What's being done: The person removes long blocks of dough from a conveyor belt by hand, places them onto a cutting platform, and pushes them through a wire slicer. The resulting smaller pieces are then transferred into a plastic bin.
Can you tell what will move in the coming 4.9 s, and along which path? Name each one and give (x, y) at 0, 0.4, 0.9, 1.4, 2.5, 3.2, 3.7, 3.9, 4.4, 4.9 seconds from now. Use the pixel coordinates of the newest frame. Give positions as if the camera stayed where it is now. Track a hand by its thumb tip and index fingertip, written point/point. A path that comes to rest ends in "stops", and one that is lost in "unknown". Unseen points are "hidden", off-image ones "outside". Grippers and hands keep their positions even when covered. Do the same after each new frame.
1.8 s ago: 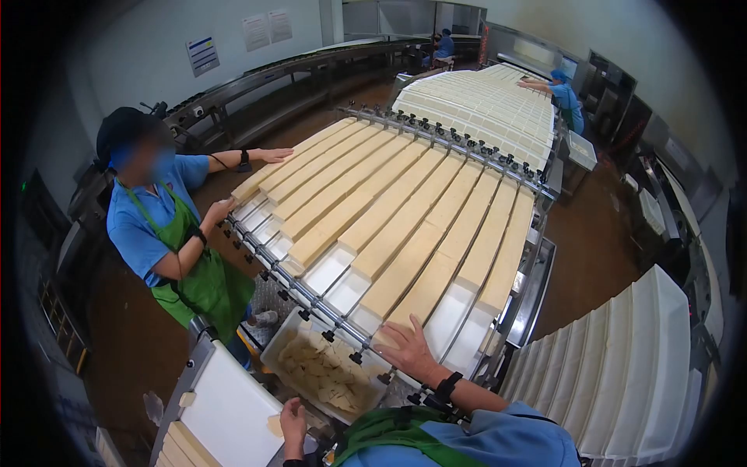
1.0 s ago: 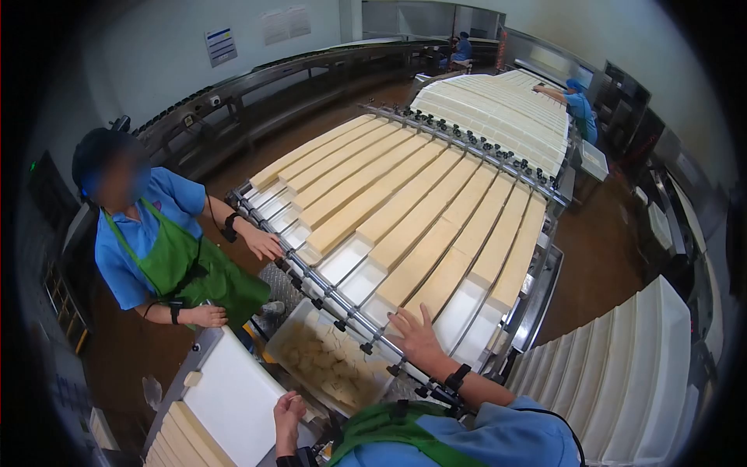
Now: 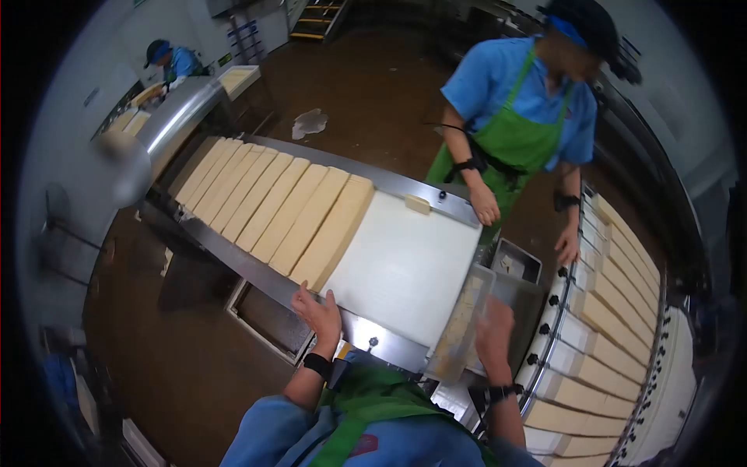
long pale dough block: (335, 233) (340, 232) (341, 236) (381, 253) (526, 434) (542, 447) (542, 445) (534, 444) stops
small dough piece: hidden hidden hidden hidden hidden (516, 438) (488, 356) (452, 345) (347, 305) (347, 305)
left hand: (330, 294)/(306, 281) (325, 281)/(298, 261) (333, 279)/(302, 259) (352, 281)/(329, 253) (501, 445)/(534, 421) (513, 441)/(535, 432) (485, 367)/(502, 340) (441, 324)/(447, 298) (300, 285)/(278, 272) (320, 275)/(293, 256)
right hand: (478, 319)/(489, 298) (359, 203)/(364, 186) (353, 196)/(362, 183) (410, 220)/(428, 213) (569, 445)/(574, 449) (522, 446)/(546, 440) (512, 437)/(538, 429) (515, 403)/(547, 393) (360, 244)/(365, 220) (347, 194)/(357, 181)

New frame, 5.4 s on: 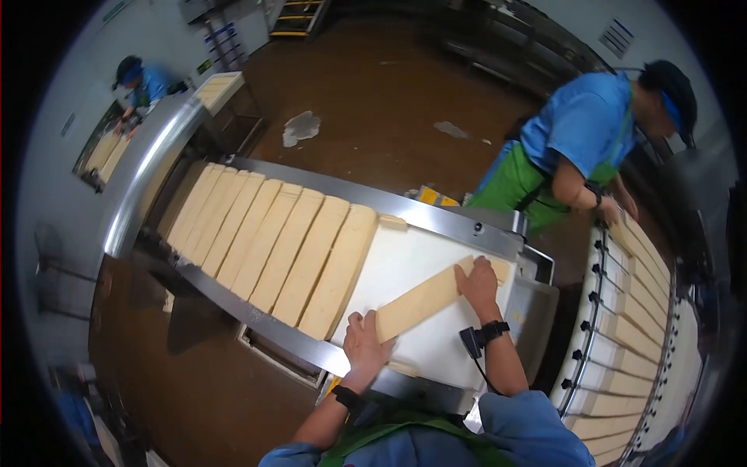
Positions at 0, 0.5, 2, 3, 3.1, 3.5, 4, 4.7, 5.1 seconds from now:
long pale dough block: (423, 300) (500, 349) outside hidden hidden hidden hidden outside outside
long pale dough block: (340, 271) (340, 271) (340, 271) (340, 271) (377, 283) (383, 287) (432, 310) (572, 348) (618, 355)
left hand: (391, 340)/(372, 311) (436, 357)/(438, 331) outside/(546, 458) (358, 355)/(327, 345) (365, 353)/(333, 339) (378, 347)/(345, 329) (400, 348)/(383, 320) (521, 355)/(538, 333) (592, 356)/(611, 329)
right hand: (449, 267)/(469, 258) (519, 336)/(538, 332) outside (427, 293)/(431, 267) (405, 269)/(410, 245) (392, 242)/(401, 223) (469, 273)/(484, 267) (597, 347)/(609, 346) (617, 349)/(623, 350)

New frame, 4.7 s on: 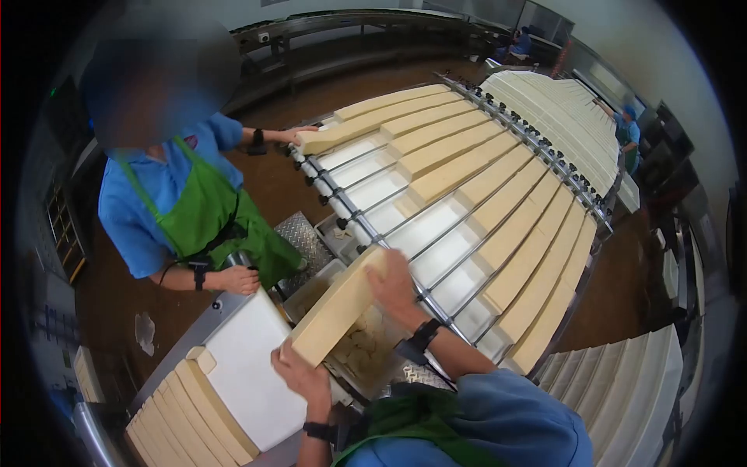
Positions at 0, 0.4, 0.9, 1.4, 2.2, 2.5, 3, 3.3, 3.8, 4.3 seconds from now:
long pale dough block: (338, 306) (413, 234) (440, 211) (439, 215) (451, 212) (442, 218) stops
long pale dough block: (217, 411) (217, 411) (217, 411) (217, 411) (217, 411) (217, 411) (237, 390) (242, 392) (269, 371) (315, 338)
small dough piece: hidden hidden (389, 243) (328, 304) hidden hidden hidden hidden hidden hidden
left hand: (311, 359)/(289, 340) (386, 270)/(368, 234) (388, 248)/(372, 230) (331, 321)/(315, 297) (274, 416)/(255, 404) (268, 438)/(247, 439) (265, 438)/(242, 448) (267, 435)/(243, 444) (274, 420)/(244, 418) (306, 387)/(277, 376)
right hand: (369, 267)/(383, 248) (433, 211)/(445, 199) (401, 251)/(407, 221) (393, 256)/(387, 239) (391, 251)/(386, 245) (386, 256)/(382, 231) (210, 367)/(198, 355) (203, 364)/(198, 351) (245, 328)/(249, 309) (331, 299)/(342, 277)

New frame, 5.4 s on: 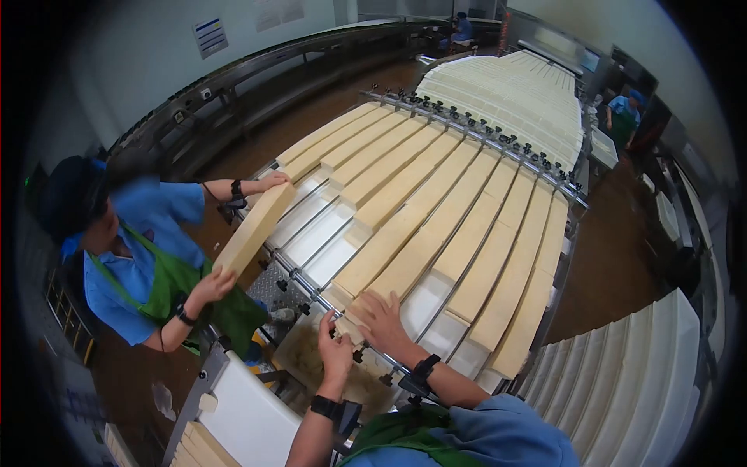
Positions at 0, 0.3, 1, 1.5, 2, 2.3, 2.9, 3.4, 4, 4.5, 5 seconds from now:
long pale dough block: (399, 276) (405, 270) (403, 276) (381, 290) stops
long pale dough block: hidden hidden hidden (223, 465) (223, 465) (224, 464) (226, 463) (238, 447) (262, 417) (398, 335) (414, 316)
small dough piece: (348, 329) (310, 363) (296, 424) (289, 461) stops
left hand: (345, 336)/(333, 312) (308, 369)/(292, 354) (316, 436)/(305, 425) (296, 443)/(288, 434) outside outside outside outside (268, 450)/(242, 443) (382, 384)/(357, 357) (382, 353)/(373, 325)
right hand: (361, 327)/(353, 303) (360, 332)/(348, 323) (356, 326)/(348, 321) (360, 324)/(347, 299) (223, 464)/(204, 459) (205, 451)/(192, 440) (197, 438)/(191, 426) (217, 416)/(217, 400) (268, 392)/(272, 372) (422, 282)/(432, 271) (398, 333)/(407, 310)

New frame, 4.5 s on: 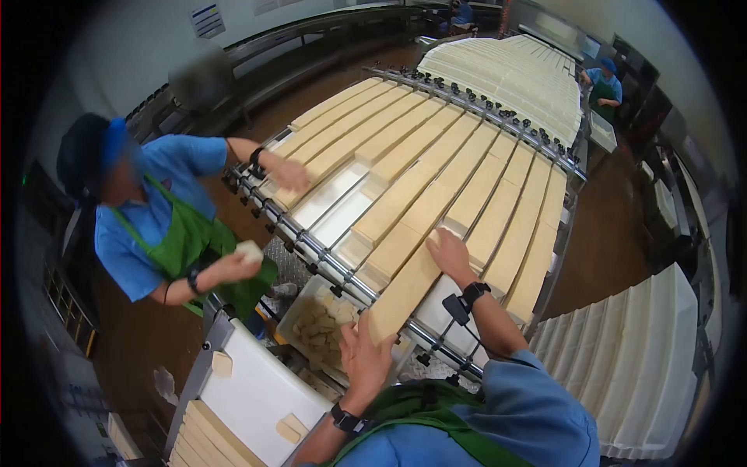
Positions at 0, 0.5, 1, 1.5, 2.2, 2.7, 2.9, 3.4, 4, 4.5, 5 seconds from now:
long pale dough block: (405, 292) (419, 273) (430, 263) (430, 261) (429, 265) (429, 261) stops
left hand: (391, 339)/(366, 311) (391, 307)/(382, 279) (364, 326)/(362, 293) (326, 378)/(316, 365) (316, 402)/(311, 394) (319, 404)/(312, 397) (322, 405)/(317, 397) (324, 407)/(316, 399) (317, 416)/(310, 406) (283, 458)/(274, 453) outside
right hand: (427, 240)/(437, 231) (405, 290)/(413, 267) (392, 318)/(380, 303) (389, 320)/(387, 311) (390, 314)/(388, 310) (390, 311)/(387, 308) (388, 312)/(385, 309) (391, 311)/(384, 306) (396, 307)/(378, 296) (360, 319)/(345, 297) (206, 426)/(194, 416)

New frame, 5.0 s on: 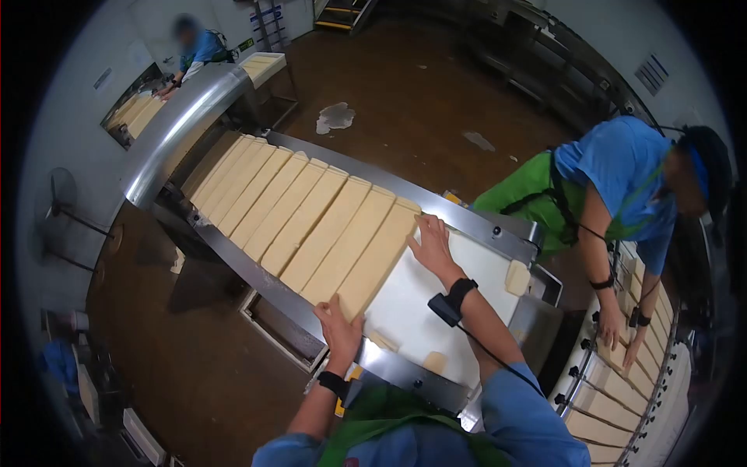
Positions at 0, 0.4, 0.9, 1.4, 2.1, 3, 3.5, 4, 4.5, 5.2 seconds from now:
long pale dough block: (377, 263) (379, 267) (445, 296) (491, 339) (550, 441) (571, 450) stops
left hand: (361, 317)/(334, 294) (367, 316)/(339, 293) (408, 324)/(400, 289) (456, 351)/(467, 324) (551, 456)/(567, 440) (557, 451)/(577, 442) (548, 439)/(571, 432) (500, 384)/(509, 367) (489, 392)/(496, 385) (483, 402)/(489, 395)
right hand: (408, 239)/(414, 219) (395, 220)/(406, 208) (488, 276)/(505, 274) (542, 354)/(556, 354) (581, 440)/(579, 447) (551, 453)/(567, 445) (544, 450)/(557, 444) (548, 449)/(554, 446) (552, 449)/(556, 447) (548, 449)/(552, 442)

